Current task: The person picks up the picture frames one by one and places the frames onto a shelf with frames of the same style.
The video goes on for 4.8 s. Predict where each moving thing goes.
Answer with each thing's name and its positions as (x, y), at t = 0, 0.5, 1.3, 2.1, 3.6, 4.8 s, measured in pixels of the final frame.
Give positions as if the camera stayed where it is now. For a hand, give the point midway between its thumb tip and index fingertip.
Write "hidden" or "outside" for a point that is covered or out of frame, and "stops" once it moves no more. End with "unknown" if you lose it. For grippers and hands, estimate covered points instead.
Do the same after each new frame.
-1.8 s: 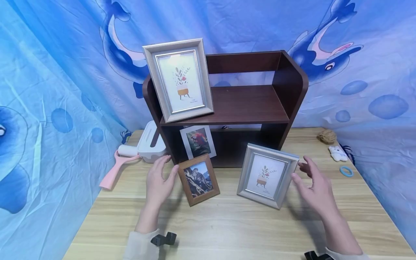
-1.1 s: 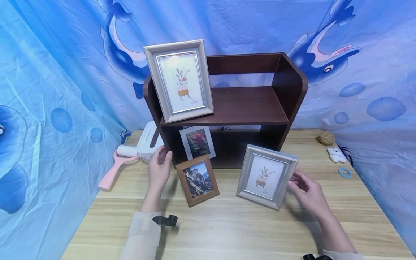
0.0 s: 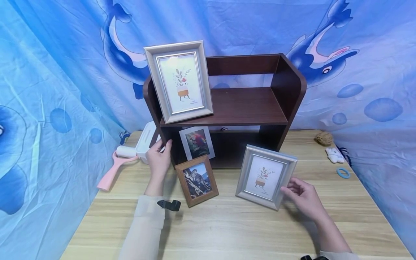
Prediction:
silver picture frame with flower print: (264, 177) (263, 178) (262, 178) (268, 169) (278, 131) (272, 85)
right hand: (280, 187) (280, 186) (280, 186) (289, 180) (305, 143) (293, 91)

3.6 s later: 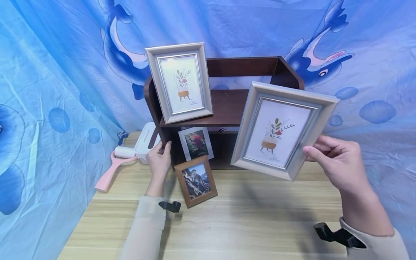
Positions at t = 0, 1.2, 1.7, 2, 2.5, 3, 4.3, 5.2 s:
silver picture frame with flower print: (278, 131) (271, 86) (264, 80) (263, 81) (258, 82) stops
right hand: (303, 143) (291, 92) (283, 84) (281, 83) (277, 82) (277, 86) (290, 124) (286, 145)

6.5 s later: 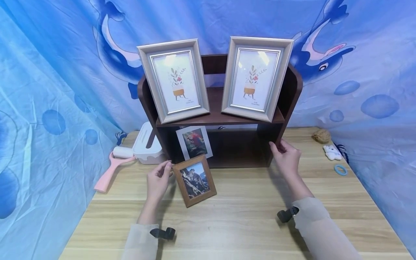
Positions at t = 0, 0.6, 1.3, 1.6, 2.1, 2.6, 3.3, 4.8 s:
brown wooden picture frame with mountain photo: (194, 181) (194, 181) (195, 180) (195, 181) (197, 180) (206, 178) (220, 166) (240, 150)
left hand: (165, 164) (173, 178) (179, 187) (179, 188) (181, 187) (190, 182) (204, 168) (223, 146)

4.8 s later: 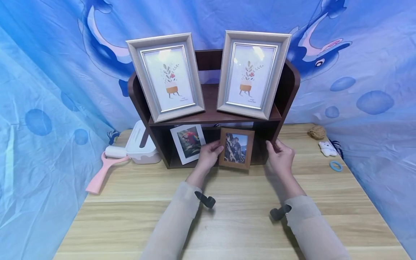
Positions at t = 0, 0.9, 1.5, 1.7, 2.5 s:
brown wooden picture frame with mountain photo: (236, 148) (242, 142) stops
left hand: (219, 144) (227, 136) (227, 135) (227, 135) (225, 132)

